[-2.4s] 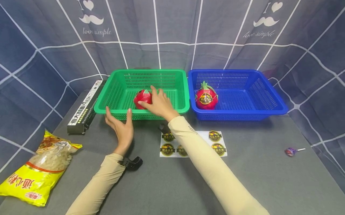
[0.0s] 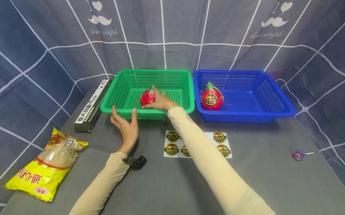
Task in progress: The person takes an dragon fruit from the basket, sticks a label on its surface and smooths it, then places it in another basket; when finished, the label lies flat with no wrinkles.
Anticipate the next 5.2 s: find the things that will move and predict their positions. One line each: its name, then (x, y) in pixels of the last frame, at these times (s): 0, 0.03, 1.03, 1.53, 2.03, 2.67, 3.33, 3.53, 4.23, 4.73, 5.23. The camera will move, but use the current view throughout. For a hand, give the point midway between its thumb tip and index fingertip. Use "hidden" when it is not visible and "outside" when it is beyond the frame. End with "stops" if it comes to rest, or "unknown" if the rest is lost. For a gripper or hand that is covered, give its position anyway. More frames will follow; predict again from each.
red dragon fruit: (149, 99) (149, 99) (149, 99) (150, 99) (150, 100) (149, 97) (154, 93) (157, 93) (175, 105) (184, 128) (190, 149)
right hand: (145, 95) (144, 95) (145, 98) (146, 98) (147, 96) (150, 91) (158, 87) (162, 89) (182, 104) (191, 127) (198, 151)

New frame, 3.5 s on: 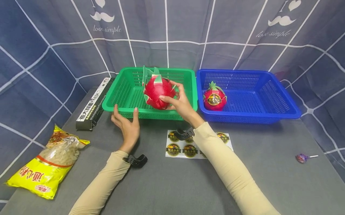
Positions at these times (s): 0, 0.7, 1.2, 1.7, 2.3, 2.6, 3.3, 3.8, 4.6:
red dragon fruit: (160, 93) (178, 105) (187, 128) (192, 150) (190, 170) (188, 177) (189, 180) (188, 181) (182, 170)
right hand: (164, 88) (185, 104) (194, 128) (201, 152) (198, 174) (196, 182) (191, 188) (188, 190) (190, 184)

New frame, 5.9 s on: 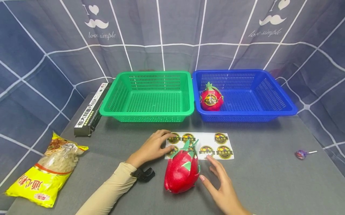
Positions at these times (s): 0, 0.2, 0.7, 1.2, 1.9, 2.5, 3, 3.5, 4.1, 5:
right hand: (204, 169) (206, 166) (227, 147) (233, 136) (227, 133) (226, 136) (226, 138) (226, 139) (225, 138) (218, 141)

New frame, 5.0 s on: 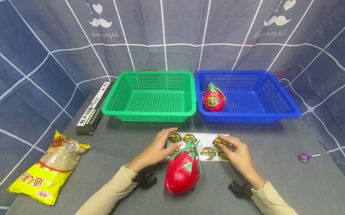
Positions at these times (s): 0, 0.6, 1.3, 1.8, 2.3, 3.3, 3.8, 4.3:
red dragon fruit: (182, 172) (182, 172) (182, 172) (183, 169) (190, 160) (191, 157) stops
round black and gold label: (220, 143) (215, 153) (204, 166) (206, 166) (206, 170) (203, 176) (202, 175) (202, 172)
left hand: (178, 138) (187, 158) (185, 161) (185, 157) (187, 151) (186, 152) stops
right hand: (220, 142) (210, 151) (202, 164) (207, 159) (206, 161) (199, 169) stops

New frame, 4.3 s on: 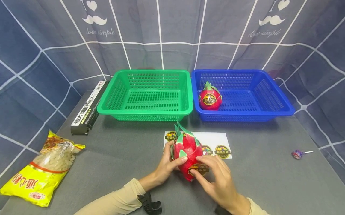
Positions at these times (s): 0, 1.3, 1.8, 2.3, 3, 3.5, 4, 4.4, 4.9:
round black and gold label: (199, 170) (202, 169) (203, 170) (204, 169) (200, 165) (198, 164) (195, 163) (194, 163) (197, 172)
right hand: (194, 168) (193, 162) (196, 160) (197, 157) (198, 155) (199, 153) (199, 152) (200, 153) (203, 151)

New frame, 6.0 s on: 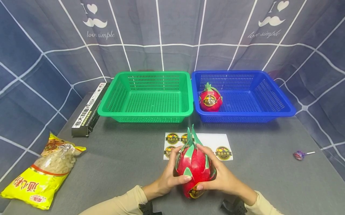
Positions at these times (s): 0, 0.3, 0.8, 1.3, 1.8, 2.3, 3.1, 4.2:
red dragon fruit: (194, 168) (195, 170) (197, 170) (199, 171) (204, 165) (231, 143) (248, 89) (234, 102)
round black and gold label: (196, 191) (197, 193) (198, 194) (200, 195) (206, 187) (230, 162) (245, 97) (235, 107)
left hand: (187, 162) (188, 164) (191, 164) (193, 164) (196, 160) (196, 130) (205, 112) (205, 109)
right hand: (196, 166) (196, 168) (198, 171) (202, 172) (206, 162) (237, 138) (257, 80) (238, 94)

